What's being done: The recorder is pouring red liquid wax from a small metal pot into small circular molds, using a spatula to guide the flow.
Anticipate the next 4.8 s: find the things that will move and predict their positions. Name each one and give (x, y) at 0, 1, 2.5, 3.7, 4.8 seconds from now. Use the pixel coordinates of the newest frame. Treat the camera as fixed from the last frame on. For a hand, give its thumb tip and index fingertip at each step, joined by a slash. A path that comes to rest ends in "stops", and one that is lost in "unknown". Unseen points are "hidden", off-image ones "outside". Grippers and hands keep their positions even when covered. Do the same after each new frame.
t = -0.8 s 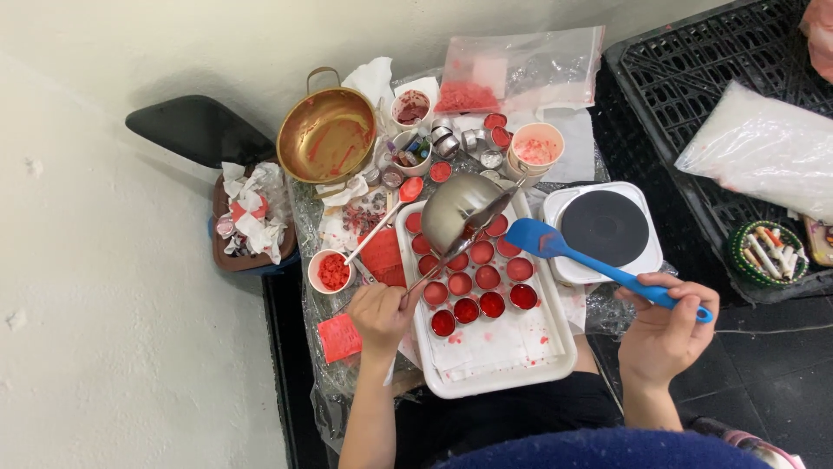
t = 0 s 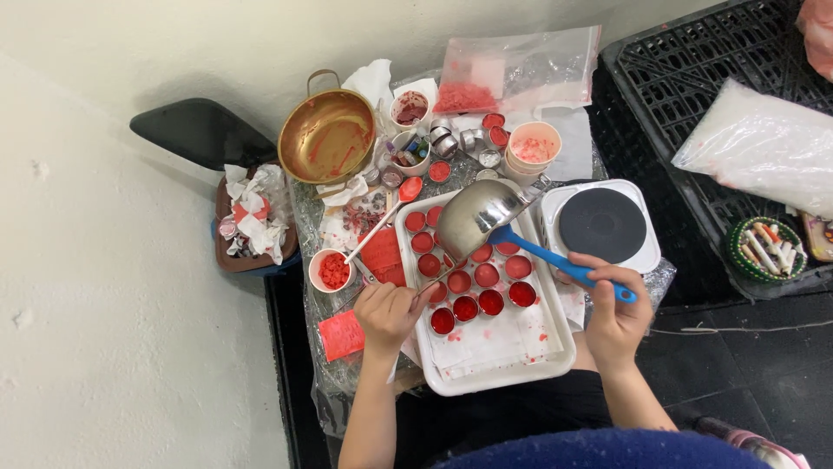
small steel melting pot: (479, 218) (462, 218) (409, 241) (414, 247) (393, 248)
blue silicone spatula: (557, 261) (566, 275) (542, 270) (530, 274) (541, 271)
left hand: (437, 281)/(409, 305) (425, 282)/(398, 309) (379, 303)/(373, 331) (382, 310)/(379, 333) (368, 312)/(367, 339)
right hand: (599, 281)/(592, 274) (619, 293)/(608, 292) (573, 288)/(570, 287) (559, 289)/(557, 288) (577, 285)/(573, 284)

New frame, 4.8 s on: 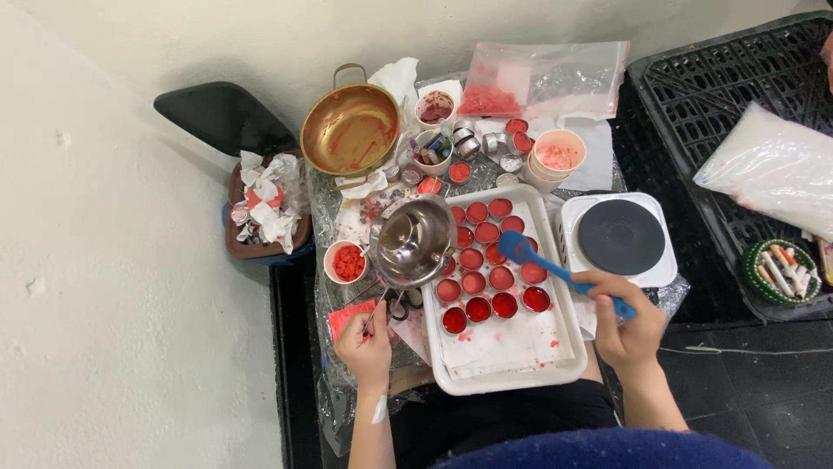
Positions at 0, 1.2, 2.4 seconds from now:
small steel melting pot: (414, 241) (488, 230) (630, 175)
blue silicone spatula: (564, 274) (635, 289) (758, 242)
left hand: (385, 303)/(381, 329) (437, 286)/(426, 311) (538, 195)/(534, 219)
right hand: (600, 289)/(595, 289) (740, 331)/(708, 331) outside/(825, 299)

